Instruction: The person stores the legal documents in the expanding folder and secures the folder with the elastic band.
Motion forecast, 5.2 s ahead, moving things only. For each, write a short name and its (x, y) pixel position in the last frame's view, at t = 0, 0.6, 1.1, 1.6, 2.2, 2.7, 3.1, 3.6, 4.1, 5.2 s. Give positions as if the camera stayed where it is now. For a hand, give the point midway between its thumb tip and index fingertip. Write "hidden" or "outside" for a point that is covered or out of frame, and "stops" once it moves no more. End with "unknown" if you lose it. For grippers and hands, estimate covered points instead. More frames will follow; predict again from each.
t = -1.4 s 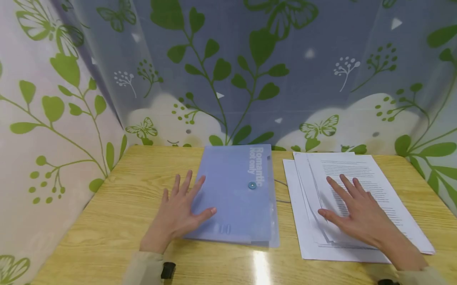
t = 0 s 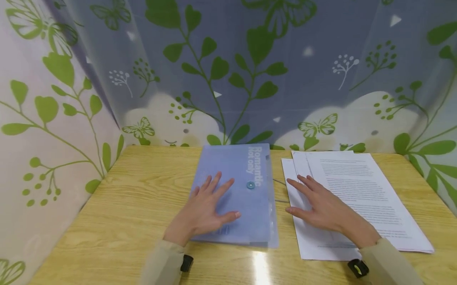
left hand: (236, 192) (250, 196) (261, 204) (268, 210) (272, 213) (271, 208) (264, 200) (256, 189) (250, 183) (236, 174)
right hand: (286, 191) (278, 188) (274, 185) (271, 189) (272, 189) (272, 189) (271, 189) (271, 190) (272, 189) (276, 188)

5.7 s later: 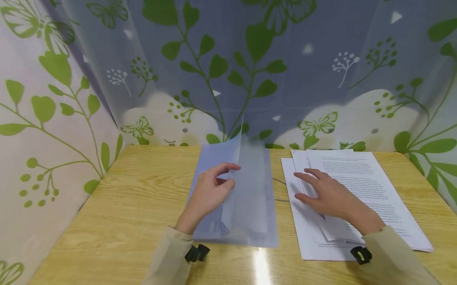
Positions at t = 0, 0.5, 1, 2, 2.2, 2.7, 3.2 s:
right hand: (292, 183) (309, 182) (326, 185) (354, 190) (361, 192) (372, 194) (379, 198)

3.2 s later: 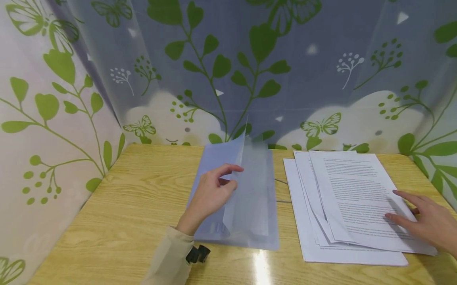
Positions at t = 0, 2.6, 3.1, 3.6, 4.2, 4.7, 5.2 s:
sheaf of printed white documents: (365, 199) hidden hidden (382, 196) (380, 188) (369, 186) (354, 183)

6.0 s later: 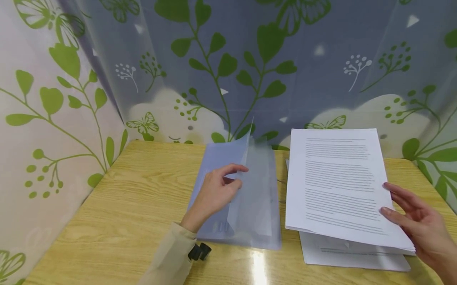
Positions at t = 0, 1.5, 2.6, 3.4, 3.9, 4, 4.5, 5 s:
sheaf of printed white documents: (341, 184) (303, 180) (288, 179) (282, 180) (275, 179) (274, 179) (270, 178) (266, 179)
right hand: (375, 194) (337, 187) (321, 184) (313, 180) (305, 176) (303, 175) (300, 172) (295, 172)

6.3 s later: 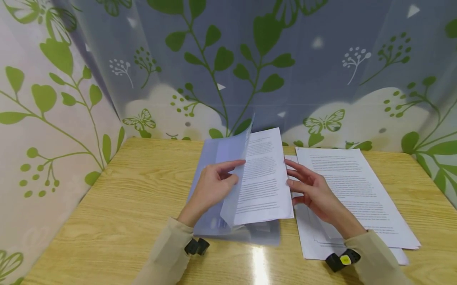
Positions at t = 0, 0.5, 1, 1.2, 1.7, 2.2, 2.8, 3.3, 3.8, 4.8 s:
right hand: (282, 169) (280, 170) (278, 170) (277, 170) (273, 172) (270, 172) (265, 173) (264, 173) (265, 170) (262, 169)

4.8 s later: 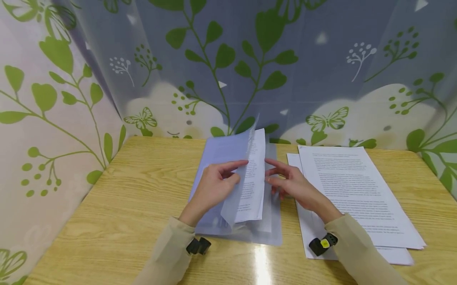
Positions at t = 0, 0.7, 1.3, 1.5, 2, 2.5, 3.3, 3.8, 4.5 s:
left hand: (242, 167) (241, 169) (241, 169) (239, 170) (235, 167) stops
right hand: (264, 168) (288, 172) (318, 176) (326, 178) (349, 184) (367, 188) (384, 194) (382, 202) (378, 205)

